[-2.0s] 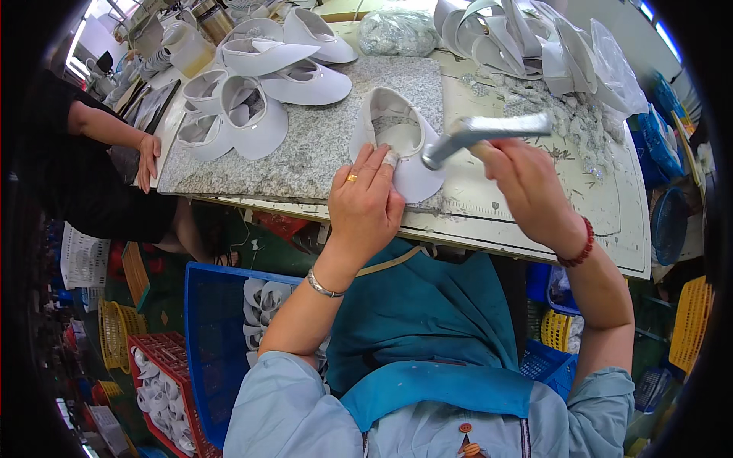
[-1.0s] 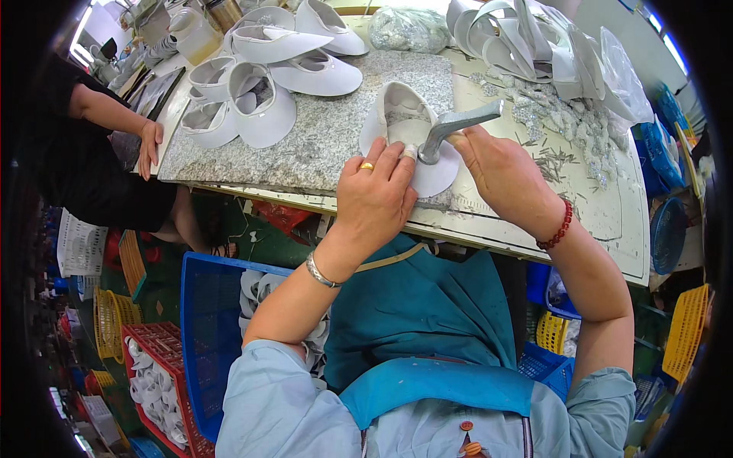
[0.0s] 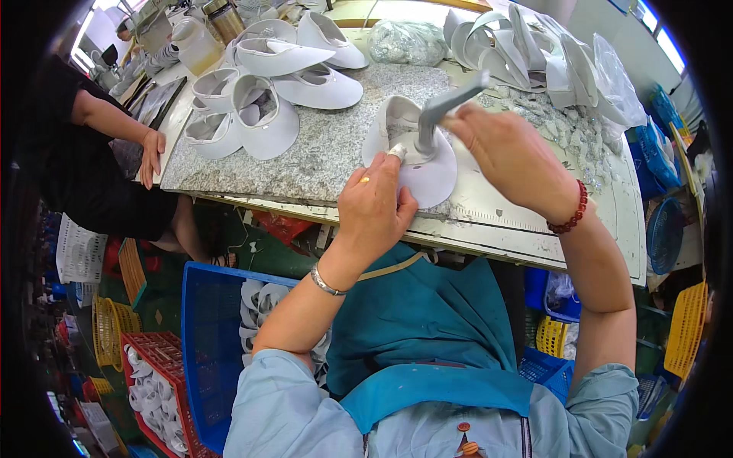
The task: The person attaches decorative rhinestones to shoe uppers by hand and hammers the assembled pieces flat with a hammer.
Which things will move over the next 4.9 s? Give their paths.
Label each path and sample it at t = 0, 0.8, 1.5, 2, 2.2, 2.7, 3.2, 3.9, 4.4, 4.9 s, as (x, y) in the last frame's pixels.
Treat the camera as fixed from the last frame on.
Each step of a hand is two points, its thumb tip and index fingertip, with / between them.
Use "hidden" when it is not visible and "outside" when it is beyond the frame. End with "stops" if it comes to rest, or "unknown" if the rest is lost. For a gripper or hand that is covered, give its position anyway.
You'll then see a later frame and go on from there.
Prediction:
metal hammer with wooden handle: (449, 114) (552, 165) (619, 203) (620, 213) (617, 214) (618, 216) (619, 218) (626, 225) stops
white shoe upper: (411, 151) (413, 159) (346, 228) (278, 32) (278, 29) (268, 38) stops
white shoe upper: hidden hidden hidden hidden hidden (488, 29) (500, 58) (480, 103) (447, 124) (461, 150)
white shoe upper: hidden hidden hidden hidden hidden hidden (557, 37) (519, 50) (540, 47) (544, 46)
left hand: (401, 188)/(396, 151) (406, 196)/(407, 168) (365, 252)/(357, 228) (291, 55)/(278, 45) (284, 48)/(275, 32) (545, 61)/(570, 60) (480, 69)/(476, 68) (432, 134)/(436, 123) (420, 141)/(425, 132) (459, 230)/(472, 236)
right hand: (460, 145)/(451, 137) (547, 184)/(540, 171) (617, 209)/(620, 202) (617, 217)/(622, 208) (612, 215)/(617, 205) (612, 220)/(618, 209) (612, 221)/(619, 207) (521, 103)/(523, 87) (553, 64)/(558, 45) (543, 204)/(551, 181)

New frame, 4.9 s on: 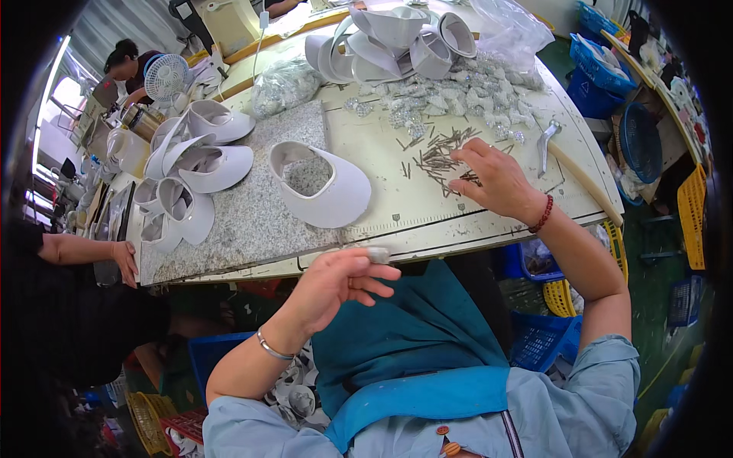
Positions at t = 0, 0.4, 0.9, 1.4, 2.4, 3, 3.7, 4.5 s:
silver rhinestone bow: hidden hidden (412, 120) (415, 117) (403, 179) (395, 191) (400, 197) (402, 202)
small metal pin: hidden hidden hidden hidden (430, 181) (412, 190) (415, 197) (416, 200)
left hand: (356, 252)/(381, 249) (400, 132)/(401, 125) (407, 128)/(402, 109) (408, 127)/(405, 120) (398, 178)/(407, 172) (391, 193)/(404, 184) (396, 200)/(407, 190) (391, 196)/(408, 202)
right hand: (455, 185)/(458, 158) (422, 196)/(415, 164) (452, 159)/(450, 152) (468, 141)/(468, 142) (435, 181)/(427, 180) (419, 198)/(414, 192) (419, 204)/(413, 195) (421, 202)/(420, 200)

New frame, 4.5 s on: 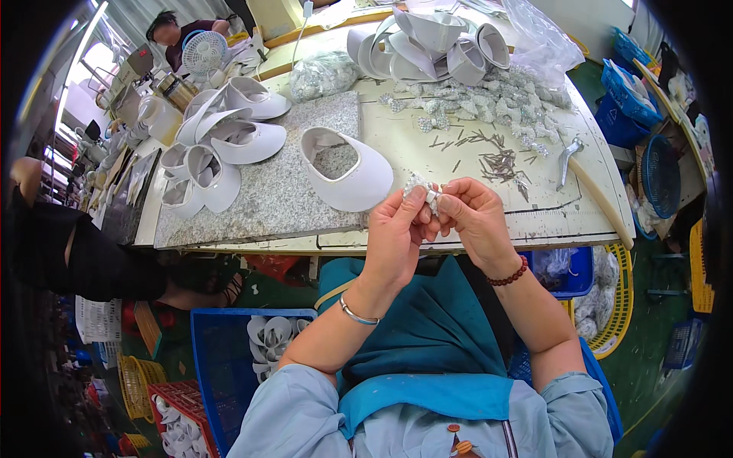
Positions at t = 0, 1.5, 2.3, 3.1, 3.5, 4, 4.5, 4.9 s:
white shoe upper: (347, 171) (347, 171) (347, 171) (347, 171) (351, 168) (393, 183) (393, 191) (403, 199)
silver rhinestone bow: (425, 194) (440, 210) (432, 208) (422, 200) (446, 205) (421, 228) (406, 226) (415, 213)
left hand: (415, 187)/(431, 194) (443, 217)/(445, 208) (441, 210)/(440, 202) (429, 201)/(432, 200) (369, 200)/(359, 167) (378, 182)/(381, 164) (385, 185)/(394, 179) (398, 196)/(403, 195)
right hand: (443, 196)/(442, 195) (456, 208)/(446, 197) (447, 209)/(438, 198) (441, 199)/(434, 187) (459, 195)/(454, 191) (428, 228)/(436, 215) (422, 224)/(428, 222) (426, 224)/(437, 217)

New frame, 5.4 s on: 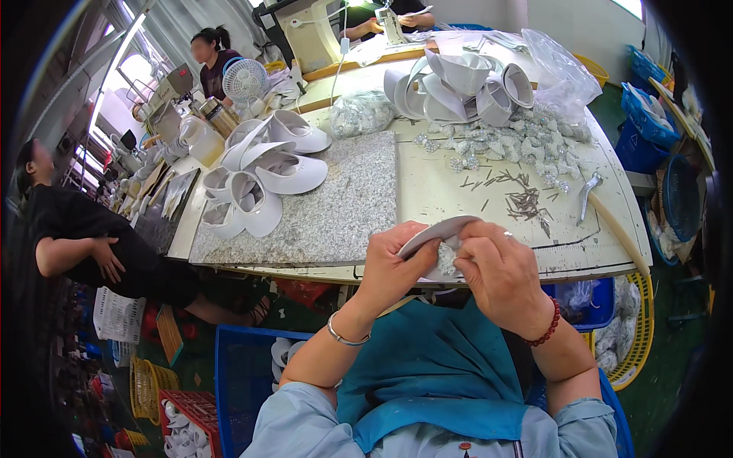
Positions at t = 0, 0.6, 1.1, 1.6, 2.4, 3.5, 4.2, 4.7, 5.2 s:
white shoe upper: (440, 240) (464, 236) (458, 239) (458, 242) (457, 246) (449, 245) (443, 251) (449, 244) (449, 246)
silver rhinestone bow: (449, 259) (455, 260) (462, 261) (470, 269) (468, 262) (465, 258) (460, 261) (469, 263) (465, 267)
left hand: (436, 240)/(441, 240) (439, 250)/(447, 218) (450, 258)/(457, 243) (456, 264)/(456, 250) (450, 262)/(447, 252) (442, 259)/(440, 244) (437, 256)/(427, 235) (442, 266)/(443, 255) (444, 268)/(449, 252)
right hand: (457, 260)/(468, 255) (464, 250)/(464, 244) (467, 252)/(456, 246) (470, 251)/(454, 250) (457, 276)/(463, 248) (461, 257)/(465, 247) (455, 261)/(458, 247) stops

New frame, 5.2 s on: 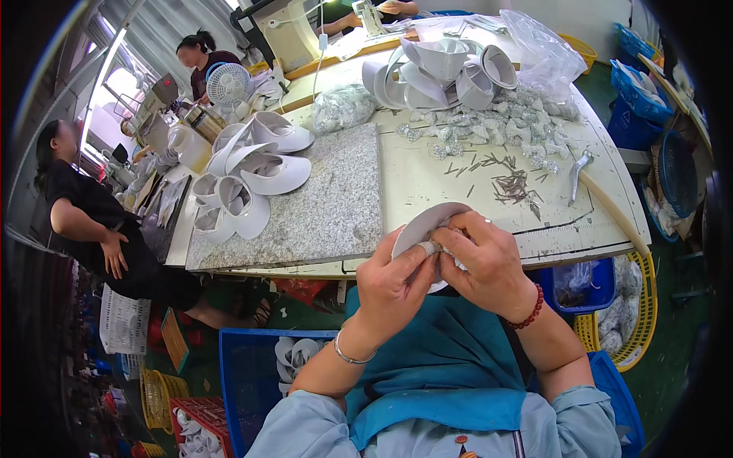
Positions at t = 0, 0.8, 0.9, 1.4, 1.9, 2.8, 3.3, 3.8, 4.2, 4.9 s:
white shoe upper: (432, 236) (433, 236) (435, 237) (437, 241) (442, 246) (445, 238) (446, 235) (452, 230) (453, 229) (444, 237)
left hand: (430, 258)/(433, 242) (431, 255)/(428, 240) (433, 257)/(429, 236) (425, 258)/(427, 245) (427, 258)/(433, 242) (432, 263)/(441, 242) (429, 268)/(442, 252) (439, 274)/(439, 241) (437, 268)/(438, 237) (427, 253)/(434, 239)
right hand: (445, 253)/(441, 236) (444, 251)/(446, 235) (446, 253)/(447, 237) (443, 252)/(441, 236) (464, 255)/(462, 249) (451, 249)/(453, 235) (449, 247)/(452, 238) (447, 252)/(451, 236) (450, 258)/(446, 229) (459, 257)/(449, 241)

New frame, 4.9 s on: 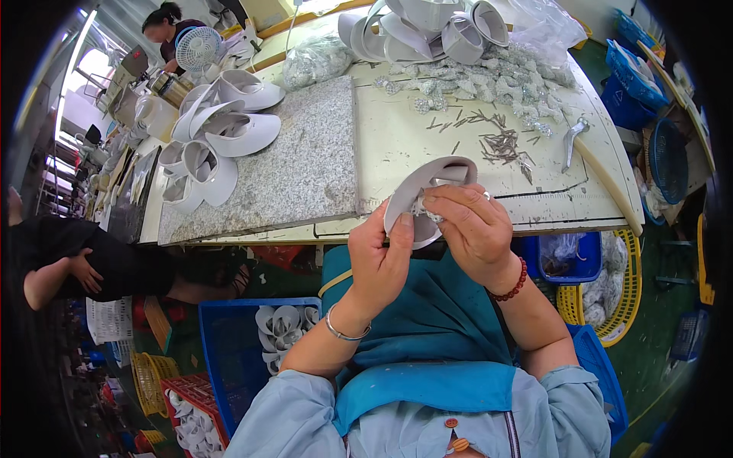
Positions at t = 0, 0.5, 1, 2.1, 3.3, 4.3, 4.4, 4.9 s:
white shoe upper: (426, 197) (427, 194) (430, 198) (435, 204) (444, 219) (441, 226) stops
silver rhinestone bow: (429, 211) (430, 206) (436, 207) (447, 204) (441, 214) (440, 213) (440, 214) hidden
left hand: (406, 214)/(415, 199) (412, 209)/(420, 190) (416, 208)/(423, 192) (428, 217)/(428, 192) (434, 228)/(436, 212) (434, 229)/(435, 207) (434, 232)/(433, 210) (419, 244)/(420, 230)
right hand: (443, 219)/(432, 201) (443, 212)/(433, 199) (444, 211)/(437, 197) (449, 210)/(444, 191) (446, 212)/(461, 175) (454, 210)/(457, 191) (455, 211)/(458, 191) (454, 229)/(468, 223)

